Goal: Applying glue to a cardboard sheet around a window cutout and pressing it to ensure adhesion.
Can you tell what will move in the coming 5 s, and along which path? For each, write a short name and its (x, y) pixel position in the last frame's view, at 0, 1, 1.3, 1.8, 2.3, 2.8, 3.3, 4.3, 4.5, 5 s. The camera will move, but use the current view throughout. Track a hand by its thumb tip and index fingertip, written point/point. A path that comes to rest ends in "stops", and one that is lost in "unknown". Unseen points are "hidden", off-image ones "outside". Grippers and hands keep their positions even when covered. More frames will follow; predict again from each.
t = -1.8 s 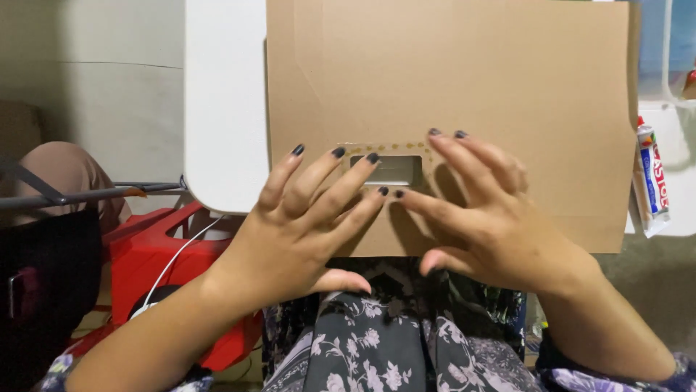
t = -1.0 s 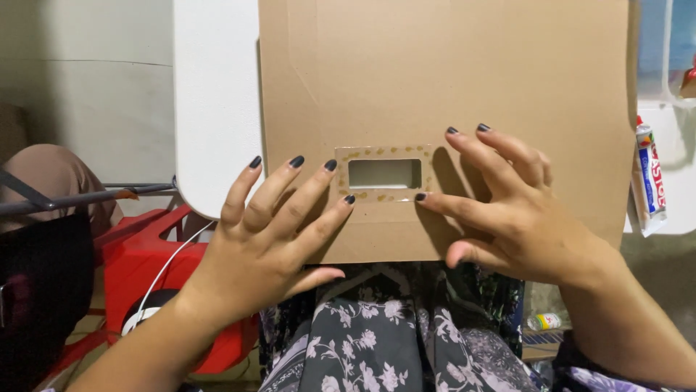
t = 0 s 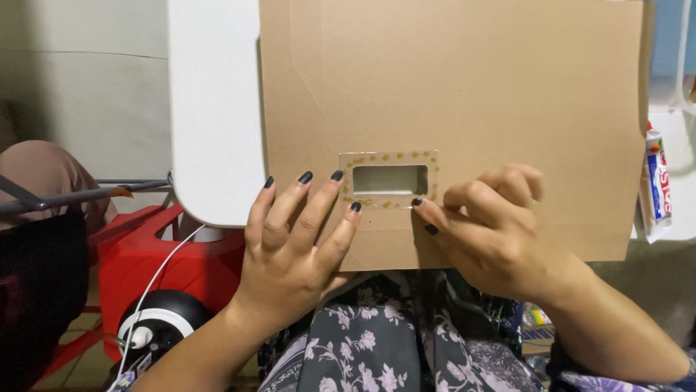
left hand: (373, 273)/(352, 212) (336, 235)/(348, 218) (335, 234)/(350, 215) (334, 233)/(351, 212) (355, 253)/(350, 213) (358, 276)/(349, 211) (330, 231)/(325, 237) (428, 172)/(487, 71) (432, 170)/(486, 78) (422, 160)/(481, 78)
right hand: (431, 221)/(422, 212) (373, 230)/(354, 196) (362, 211)/(353, 188) (400, 184)/(408, 178) (440, 190)/(458, 194) (488, 230)/(479, 205) (505, 237)/(504, 227) (441, 232)/(437, 198) (436, 237)/(442, 188) (433, 232)/(441, 179)

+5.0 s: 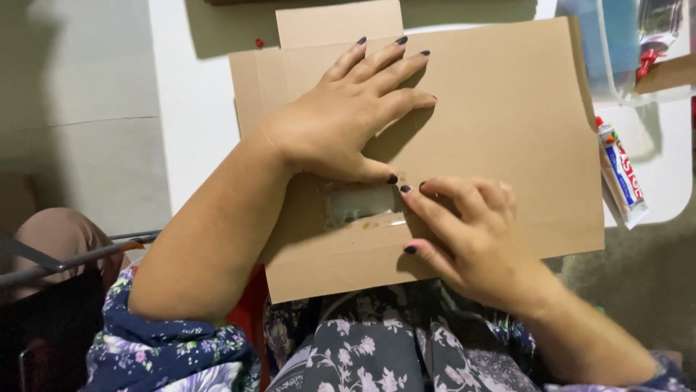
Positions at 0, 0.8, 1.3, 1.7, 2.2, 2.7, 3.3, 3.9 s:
left hand: (391, 180)/(430, 102) (362, 186)/(390, 57) (359, 187)/(383, 61) (336, 190)/(365, 70) (329, 187)/(315, 110) (378, 307)/(321, 230) (410, 300)/(362, 230) (442, 291)/(406, 221)
right hand: (410, 245)/(409, 195) (403, 176)/(396, 66) (397, 180)/(391, 74) (397, 179)/(389, 81) (397, 177)/(387, 83) (398, 180)/(386, 92) stops

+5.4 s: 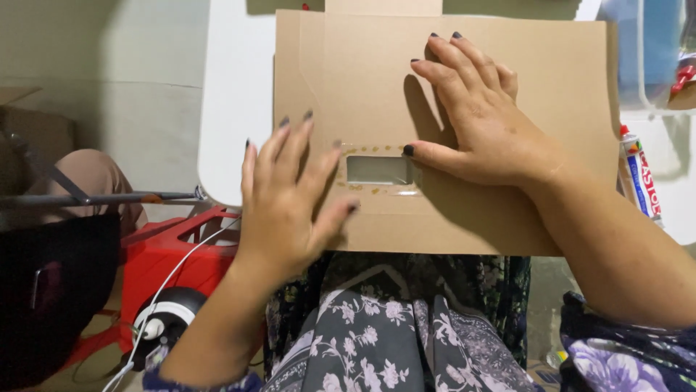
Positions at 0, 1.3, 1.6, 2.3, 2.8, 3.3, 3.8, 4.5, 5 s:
left hand: (352, 203)/(338, 147) (334, 164)/(347, 117) (334, 164)/(347, 116) (310, 159)/(287, 96) (321, 179)/(293, 115) (329, 202)/(304, 131) (355, 258)/(329, 152) (352, 259)/(325, 159) (312, 215)/(291, 157)
right hand: (416, 152)/(415, 69) (427, 226)/(428, 189) (419, 223)/(422, 172) (521, 174)/(555, 123) (561, 177)/(620, 140) (564, 183)/(631, 140) (569, 196)/(640, 143) (574, 200)/(623, 149) (467, 250)/(476, 208)

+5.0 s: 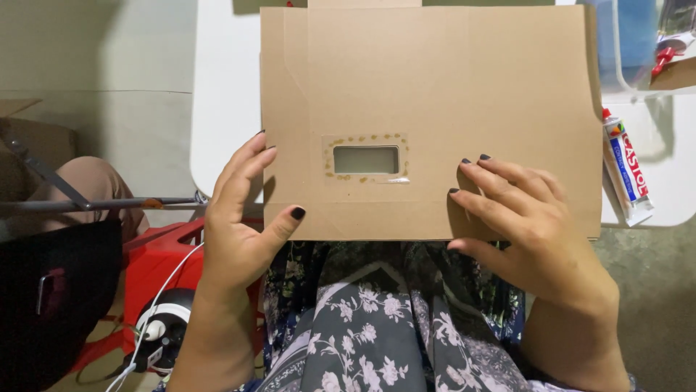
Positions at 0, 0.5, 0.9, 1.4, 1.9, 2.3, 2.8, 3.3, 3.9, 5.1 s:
brown cardboard sheet with window cutout: (430, 122) (428, 122) (430, 122) (427, 117) (424, 122) (424, 122) (428, 125) (437, 123) (446, 132) (454, 128)
left hand: (297, 208)/(275, 153) (302, 221)/(267, 152) (310, 216)/(257, 143) (273, 177)/(253, 130) (292, 183)/(260, 123) (319, 150)/(280, 75) (312, 141)/(257, 70) (311, 141)/(256, 71) (309, 138)/(260, 72) (295, 168)/(271, 123)
right hand: (452, 239)/(458, 197) (444, 241)/(444, 201) (437, 240)/(442, 202) (406, 248)/(414, 194) (381, 228)/(390, 177) (384, 231)/(390, 179) (588, 172)/(614, 145) (596, 175)/(628, 140) (622, 192)/(642, 168) (656, 205)/(663, 198)

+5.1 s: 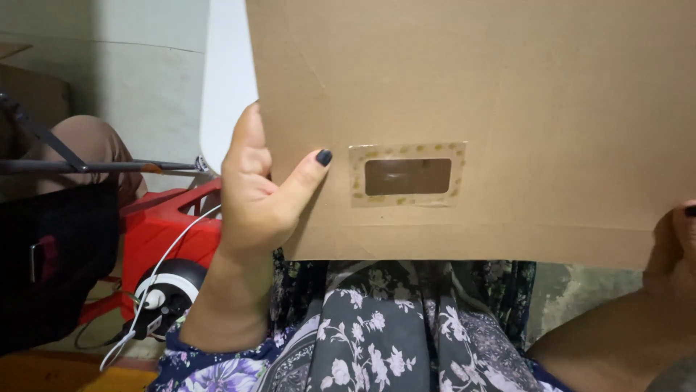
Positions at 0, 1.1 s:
left hand: (323, 150)/(298, 95) (337, 150)/(316, 97)
right hand: (690, 214)/outside (565, 210)/(589, 175)

